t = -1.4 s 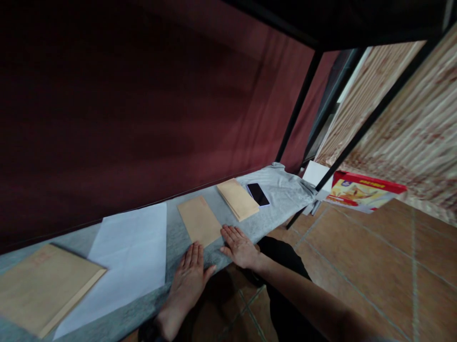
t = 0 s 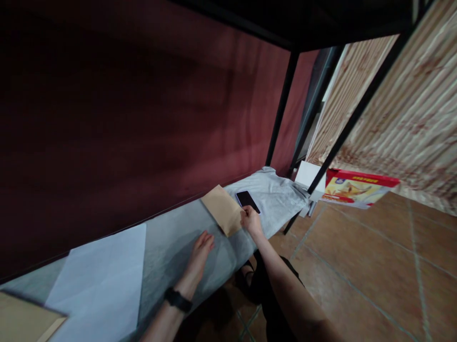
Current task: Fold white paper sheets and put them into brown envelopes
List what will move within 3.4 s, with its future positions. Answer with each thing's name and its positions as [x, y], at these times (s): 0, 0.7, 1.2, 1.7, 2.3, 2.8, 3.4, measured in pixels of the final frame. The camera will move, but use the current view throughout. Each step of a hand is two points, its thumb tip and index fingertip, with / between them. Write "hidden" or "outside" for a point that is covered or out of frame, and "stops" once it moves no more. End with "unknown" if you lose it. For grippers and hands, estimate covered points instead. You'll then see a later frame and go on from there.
white paper sheet: [104, 287] [104, 287] [104, 287] [104, 287] [95, 301] [128, 291] [185, 258]
left hand: [212, 239]/[209, 234] [225, 222]/[226, 216] [231, 225]/[229, 216] [231, 231]/[230, 219] [137, 301]/[130, 296] [162, 289]/[170, 280] [191, 265]/[188, 249]
right hand: [242, 213]/[240, 211] [242, 216]/[241, 217] [240, 219]/[236, 215] [238, 223]/[236, 222] [220, 233]/[214, 231] [198, 249]/[192, 252] [202, 244]/[200, 234]

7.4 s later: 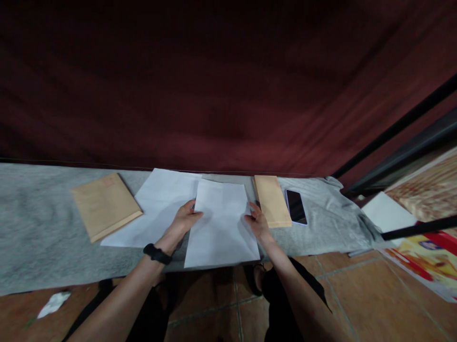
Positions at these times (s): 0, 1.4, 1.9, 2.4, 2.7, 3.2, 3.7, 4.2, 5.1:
white paper sheet: [222, 221] [226, 221] [226, 224] [228, 217] [227, 212] [221, 196] [223, 223] [227, 224] [225, 220]
left hand: [206, 215]/[203, 205] [209, 274]/[224, 241] [203, 248]/[210, 243] [208, 227]/[207, 230] [208, 218]/[204, 222] [186, 186]/[186, 187] [210, 222]/[207, 203] [212, 222]/[206, 204] [196, 220]/[199, 212]

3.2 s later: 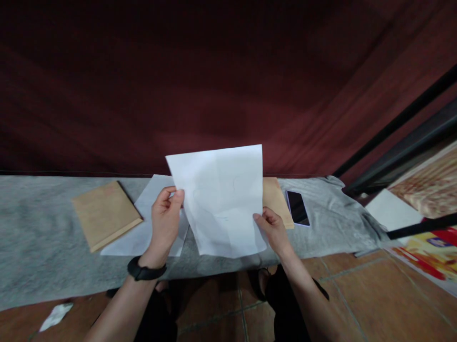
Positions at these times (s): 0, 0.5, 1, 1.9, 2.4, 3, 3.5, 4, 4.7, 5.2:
white paper sheet: [221, 200] [224, 227] [228, 228] [226, 224] [224, 231] [225, 221] stops
left hand: [184, 192]/[185, 193] [210, 227]/[207, 208] [213, 227]/[207, 208] [196, 225]/[199, 217] [192, 254]/[207, 253] [206, 234]/[204, 239] [201, 222]/[197, 228] [200, 219]/[198, 223] [200, 220]/[197, 221] [200, 220]/[196, 219]
right hand: [254, 216]/[258, 224] [251, 228]/[250, 216] [235, 234]/[231, 221] [256, 248]/[242, 237] [255, 252]/[249, 253] [250, 224]/[253, 231] [247, 216]/[250, 216] [247, 216]/[250, 210] [233, 221]/[232, 211] [223, 229]/[223, 214]

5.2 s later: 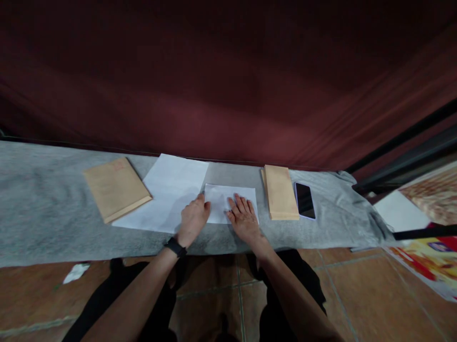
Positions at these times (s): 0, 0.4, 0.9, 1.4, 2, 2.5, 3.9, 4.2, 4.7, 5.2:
left hand: [206, 203]/[202, 202] [223, 210]/[228, 195] [235, 218]/[230, 200] [231, 216]/[228, 200] [223, 215]/[229, 202] [223, 204]/[218, 191] [222, 199]/[219, 186] [221, 200]/[217, 187] [221, 204]/[217, 188] [226, 216]/[232, 198]
right hand: [228, 214]/[229, 200] [231, 213]/[230, 200] [235, 213]/[233, 200] [244, 215]/[248, 202] [224, 206]/[222, 195] [235, 202]/[238, 189] [227, 208]/[227, 195] [233, 207]/[235, 193] [243, 207]/[247, 194] [229, 217]/[230, 200]

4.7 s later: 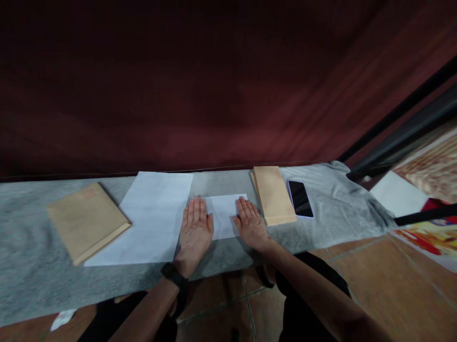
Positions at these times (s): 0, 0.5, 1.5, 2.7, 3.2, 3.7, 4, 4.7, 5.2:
left hand: [211, 218]/[204, 202] [218, 232]/[221, 211] [208, 226]/[201, 210] [210, 216]/[202, 202] [215, 228]/[210, 209] [216, 239]/[216, 219] [217, 238]/[211, 218] [214, 237]/[207, 217] [211, 236]/[204, 217]
right hand: [235, 218]/[238, 202] [220, 232]/[219, 213] [238, 224]/[241, 207] [230, 217]/[237, 199] [228, 229]/[229, 210] [222, 245]/[226, 222] [228, 242]/[233, 219] [239, 236]/[244, 215] [240, 236]/[248, 214]

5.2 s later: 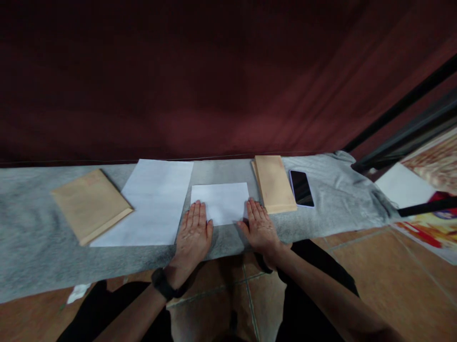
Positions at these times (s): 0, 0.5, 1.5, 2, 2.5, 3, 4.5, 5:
white paper sheet: [220, 204] [221, 205] [220, 205] [220, 204] [219, 204] [220, 197] [223, 216] [223, 215]
left hand: [210, 223]/[204, 203] [218, 217]/[219, 198] [211, 205]/[207, 191] [207, 207]/[201, 192] unknown
right hand: [239, 223]/[247, 203] [226, 219]/[226, 201] [228, 205]/[230, 190] [232, 205]/[240, 189] [233, 204]/[240, 189] [219, 218]/[216, 196] [225, 218]/[222, 202] [230, 215]/[229, 200]

